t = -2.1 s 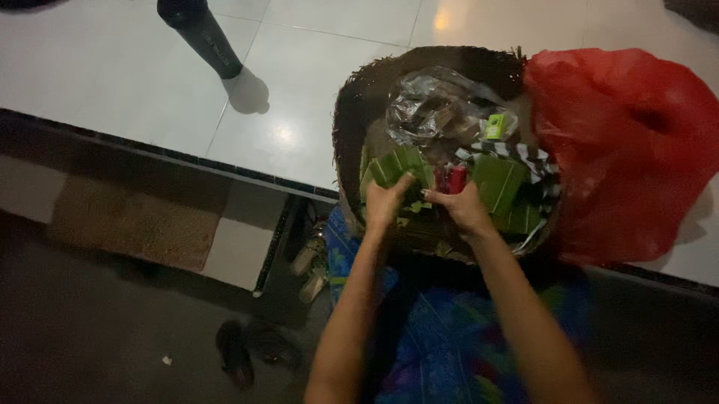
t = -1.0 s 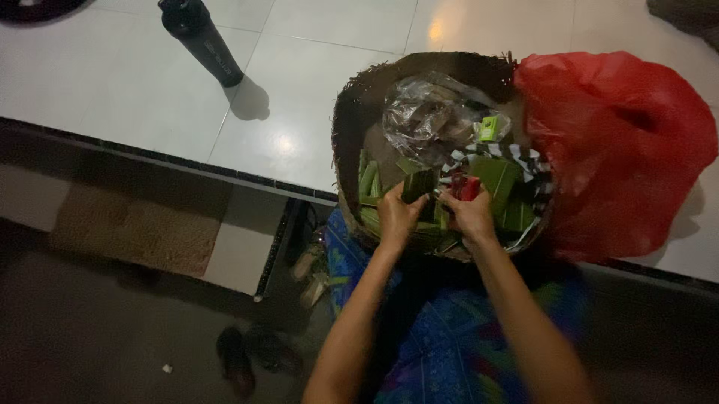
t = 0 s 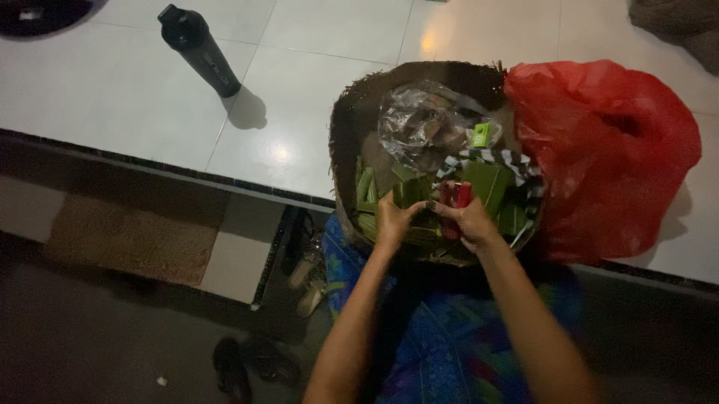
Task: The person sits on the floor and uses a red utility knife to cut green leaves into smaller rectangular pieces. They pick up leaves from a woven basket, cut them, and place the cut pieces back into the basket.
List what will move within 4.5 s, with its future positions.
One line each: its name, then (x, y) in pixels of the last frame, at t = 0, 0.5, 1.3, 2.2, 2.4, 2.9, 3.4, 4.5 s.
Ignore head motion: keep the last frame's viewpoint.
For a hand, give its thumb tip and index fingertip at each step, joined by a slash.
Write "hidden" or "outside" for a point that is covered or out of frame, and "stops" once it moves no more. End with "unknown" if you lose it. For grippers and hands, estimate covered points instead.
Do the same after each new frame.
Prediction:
red stapler-like hand tool: (455, 202) (458, 199) (470, 201) (467, 191) (458, 194) (468, 173) (447, 196) (446, 237)
left hand: (425, 203)/(413, 191) (423, 203)/(410, 210) (422, 197)/(422, 198) (424, 202)/(416, 204) (417, 197)/(416, 198) (423, 206)/(406, 213) (428, 209)/(424, 196) (410, 194)/(407, 194)
right hand: (434, 205)/(440, 190) (431, 206)/(437, 190) (449, 196)/(445, 192) (440, 197)/(454, 179) (437, 202)/(447, 185) (460, 179)/(465, 159) (448, 209)/(441, 186) (424, 210)/(419, 210)

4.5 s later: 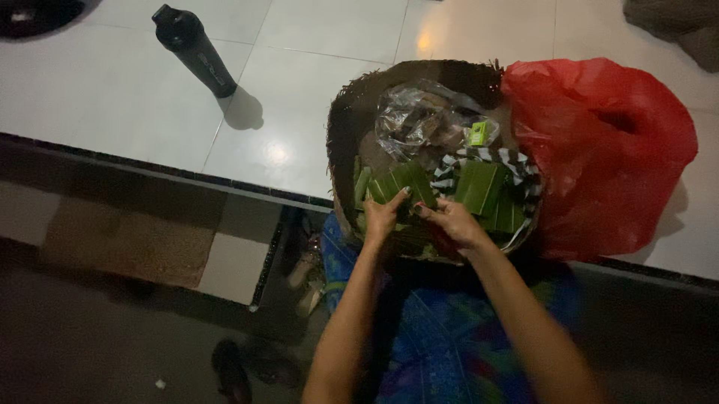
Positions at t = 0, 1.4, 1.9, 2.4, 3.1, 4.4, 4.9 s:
red stapler-like hand tool: (443, 236) (556, 185) (419, 202) (439, 197) (449, 206) (448, 177) (396, 215)
wide panel of green leaf pieces: (401, 185) (463, 203) stops
narrow green leaf strips: hidden (413, 187) (413, 187) (408, 180) (408, 189) (404, 176) (365, 164)
left hand: (406, 193)/(403, 194) (375, 188)/(379, 184) (361, 191)/(367, 188) (396, 188)/(393, 183) (397, 192)/(396, 186) (403, 192)/(399, 176) (363, 174)/(358, 162)
right hand: (420, 208)/(415, 209) (534, 181)/(554, 172) (409, 206)/(419, 194) (418, 204)/(427, 193) (430, 205)/(436, 194) (430, 180)/(439, 172) (402, 232)/(400, 204)

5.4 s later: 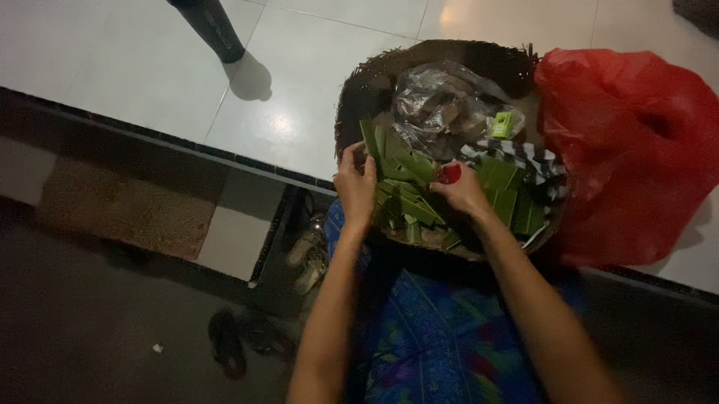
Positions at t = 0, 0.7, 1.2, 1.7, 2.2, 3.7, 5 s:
red stapler-like hand tool: (448, 174) (428, 184) (400, 199) (418, 186) (443, 176) (408, 189) (462, 188)
narrow green leaf strips: (371, 146) (373, 147) (374, 145) (379, 158) (413, 170) (369, 158) (426, 183)
left hand: (370, 157)/(363, 144) (370, 157)/(365, 142) (374, 155)/(369, 140) (372, 164)/(364, 148) (406, 178)/(409, 165) (366, 163)/(356, 151) (427, 195)/(426, 189)
right hand: (433, 188)/(443, 174) (416, 188)/(425, 182) (401, 207)/(400, 197) (401, 200)/(403, 187) (420, 187)/(420, 176) (415, 200)/(411, 181) (447, 190)/(450, 175)

